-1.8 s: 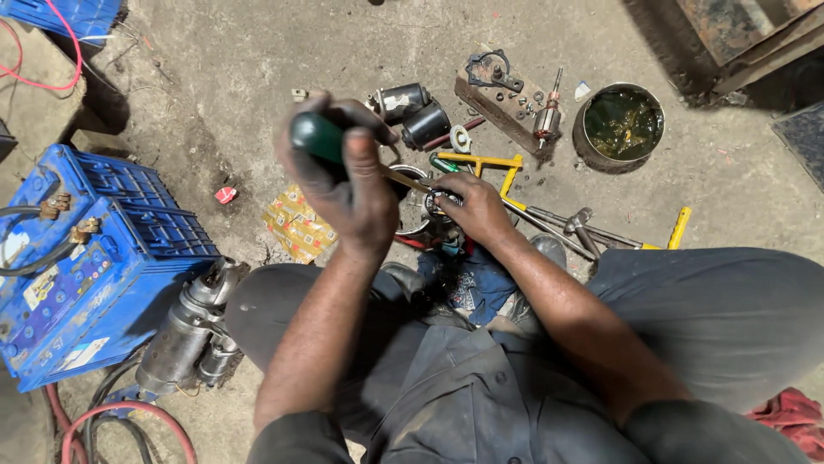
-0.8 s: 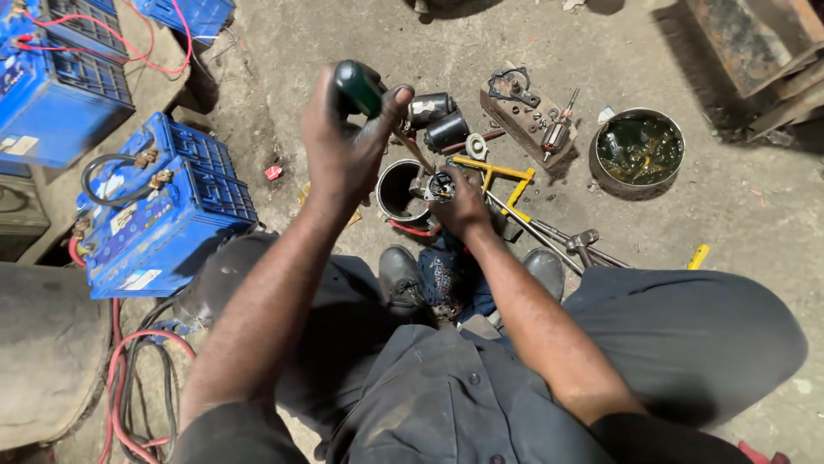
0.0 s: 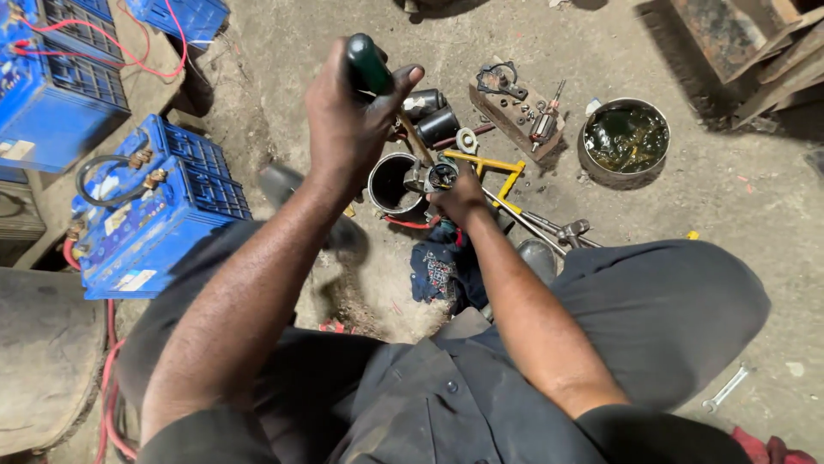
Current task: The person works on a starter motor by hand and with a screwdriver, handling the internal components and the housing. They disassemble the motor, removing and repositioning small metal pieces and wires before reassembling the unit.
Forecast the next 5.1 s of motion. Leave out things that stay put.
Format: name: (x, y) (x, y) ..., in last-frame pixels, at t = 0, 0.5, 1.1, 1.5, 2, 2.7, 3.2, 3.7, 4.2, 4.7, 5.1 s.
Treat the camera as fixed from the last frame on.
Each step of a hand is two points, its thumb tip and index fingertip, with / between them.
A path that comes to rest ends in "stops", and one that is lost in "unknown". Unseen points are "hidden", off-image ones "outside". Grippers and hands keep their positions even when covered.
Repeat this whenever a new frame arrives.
long green-handled screwdriver with brass-coloured shaft: (393, 103) (339, 140) (302, 120) (296, 120) (312, 115) (357, 104) (363, 118) (361, 102) (362, 75) (362, 85) (358, 96)
aluminium motor housing with round brush holder: (439, 177) (432, 177) (418, 173) (423, 177) (426, 181) stops
left hand: (421, 75)/(376, 67) (368, 123)/(328, 118) (334, 135)/(282, 105) (320, 141)/(268, 105) (340, 140)/(283, 107) (311, 122)/(345, 112) (298, 134)/(325, 123) (298, 119)/(324, 101) (289, 80)/(310, 70) (341, 104)/(318, 77) (262, 90)/(296, 78)
right hand: (430, 196)/(459, 157) (426, 196)/(448, 145) (424, 182)/(432, 155) (433, 178)/(434, 158) (436, 188)/(431, 159) (429, 185)/(435, 167) stops

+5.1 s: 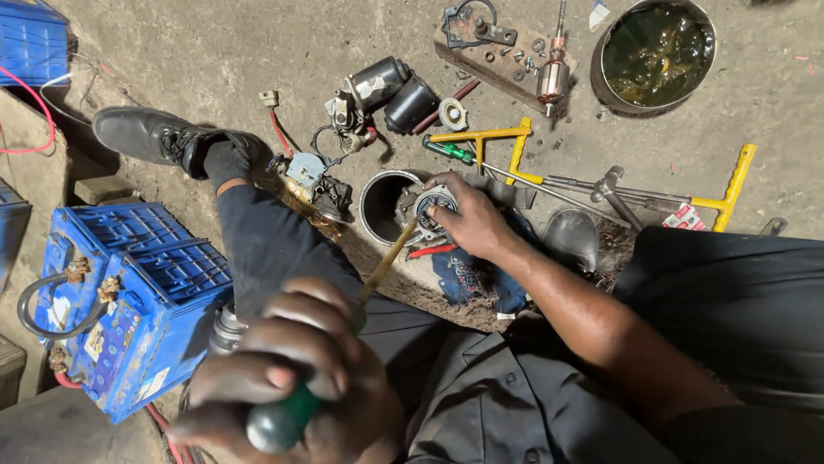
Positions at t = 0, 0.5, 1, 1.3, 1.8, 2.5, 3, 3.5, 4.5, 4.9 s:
long green-handled screwdriver with brass-coloured shaft: (350, 316) (346, 316) (342, 320) (341, 317) (336, 330) (326, 324) (306, 322) (311, 351) (294, 334) (296, 326)
left hand: (235, 440)/(263, 370) (190, 439)/(258, 354) (191, 444)/(261, 364) (186, 445)/(260, 366) outside/(227, 377) (177, 441)/(254, 351) (221, 431)/(252, 353) outside/(285, 380) (248, 443)/(244, 332) (292, 414)/(254, 316)
right hand: (431, 210)/(435, 182) (431, 211)/(434, 182) (429, 210)/(433, 183) (428, 210)/(432, 181) (427, 211)/(431, 182) (424, 211)/(426, 185) (424, 211)/(426, 185) (424, 211)/(426, 182) (406, 238)/(427, 179) (408, 234)/(430, 178)

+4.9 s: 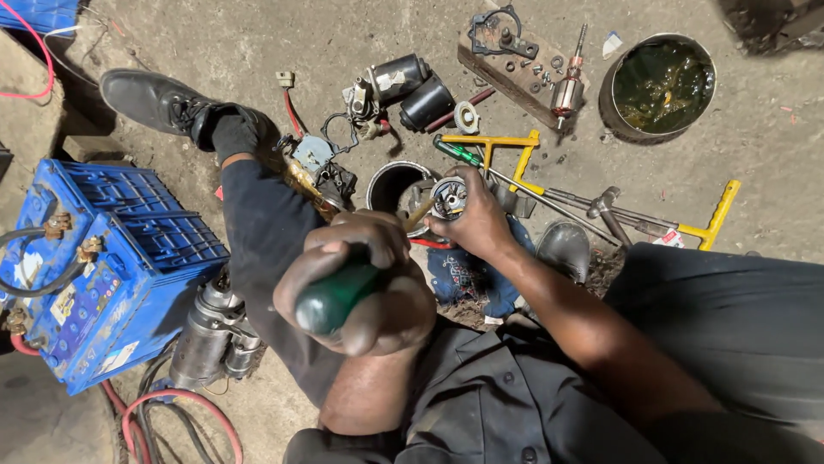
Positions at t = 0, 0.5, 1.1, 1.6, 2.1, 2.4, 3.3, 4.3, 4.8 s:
long green-handled screwdriver with brass-coloured shaft: (377, 258) (385, 236) (386, 219) (371, 224) (362, 277) (368, 266) (395, 277) (435, 248) (432, 294)
left hand: (370, 340)/(330, 245) (385, 314)/(354, 219) (397, 274)/(346, 196) (373, 303)/(387, 211) (361, 353)/(356, 253) (377, 320)/(368, 241) (404, 330)/(387, 256) (474, 312)/(415, 259) (432, 431)/(372, 352)

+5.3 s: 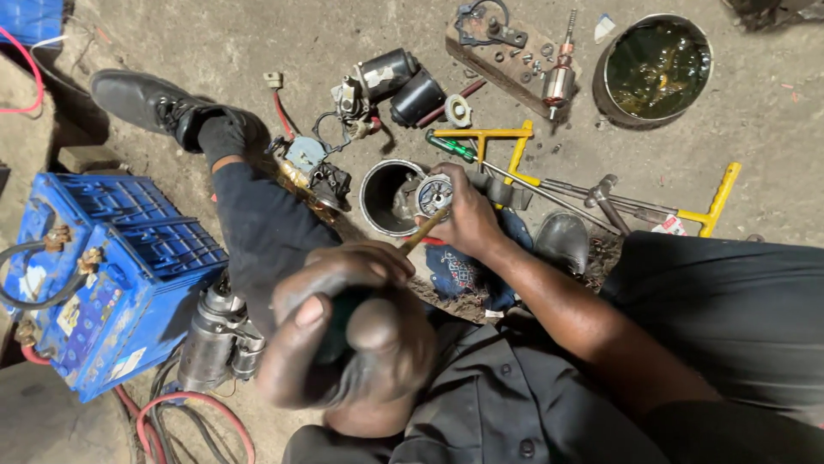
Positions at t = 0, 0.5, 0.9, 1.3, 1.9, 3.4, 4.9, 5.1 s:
long green-handled screwdriver with brass-coloured shaft: (380, 273) (390, 284) (391, 288) (357, 280) (383, 264) hidden (462, 217) (462, 217)
aluminium motor housing with round brush holder: (431, 196) (431, 195) (433, 196) (433, 191) (434, 193) (425, 194) (411, 186) (410, 187)
left hand: (386, 356)/(310, 313) (357, 355)/(340, 317) (388, 358)/(377, 290) (362, 343)/(295, 292) (311, 240)/(315, 245) (384, 213)/(377, 202) (399, 198)/(394, 186) (399, 197)/(394, 185)
right hand: (415, 224)/(436, 171) (417, 221)/(440, 167) (419, 220)/(439, 167) (422, 220)/(440, 163) (421, 220)/(437, 164) (424, 221)/(429, 149) (487, 262)/(477, 254) (477, 247)/(471, 234)

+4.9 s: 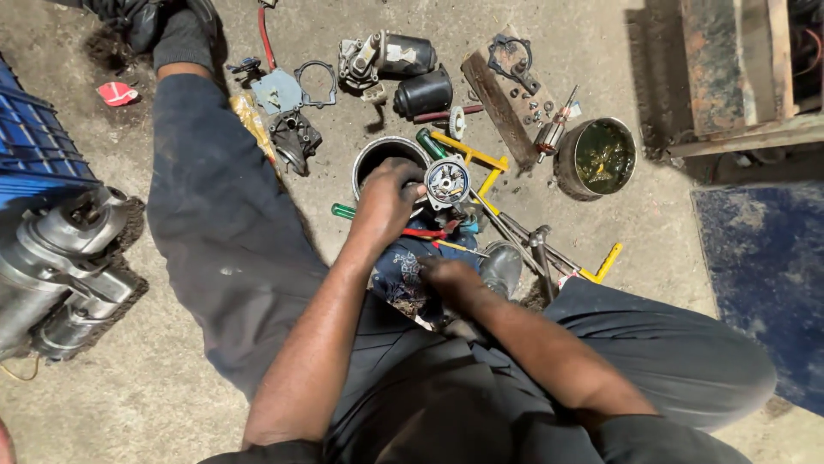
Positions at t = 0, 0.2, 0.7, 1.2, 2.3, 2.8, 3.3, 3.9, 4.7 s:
aluminium motor housing with round brush holder: (443, 183) (443, 183) (445, 183) (445, 184) (444, 184) (449, 182) (452, 185) (455, 193) (459, 192)
left hand: (425, 189)/(423, 175) (427, 188)/(423, 174) (427, 189)/(423, 174) (428, 189)/(424, 176) (424, 190)/(426, 174) (421, 198)/(428, 174) (430, 200)/(432, 171) (435, 206)/(437, 178) (439, 205)/(438, 178)
right hand: (433, 282)/(423, 272) (434, 265)/(430, 251) (436, 308)/(407, 281) (428, 268)/(417, 262) (542, 173)/(505, 171) (478, 265)/(477, 264) (434, 293)/(424, 286) (440, 290)/(420, 272) (448, 285)/(426, 281)

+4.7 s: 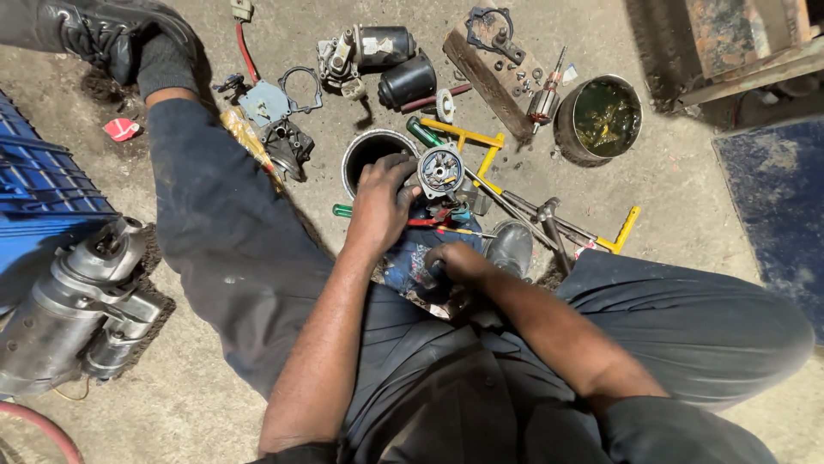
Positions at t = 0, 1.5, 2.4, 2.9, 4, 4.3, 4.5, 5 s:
right hand: (449, 267)/(427, 266) (446, 190)/(452, 178) (449, 195)/(453, 184) (450, 190)/(452, 176) (451, 188)/(453, 181) (457, 187)/(459, 178) (455, 185)/(458, 175) (449, 181)/(452, 177)

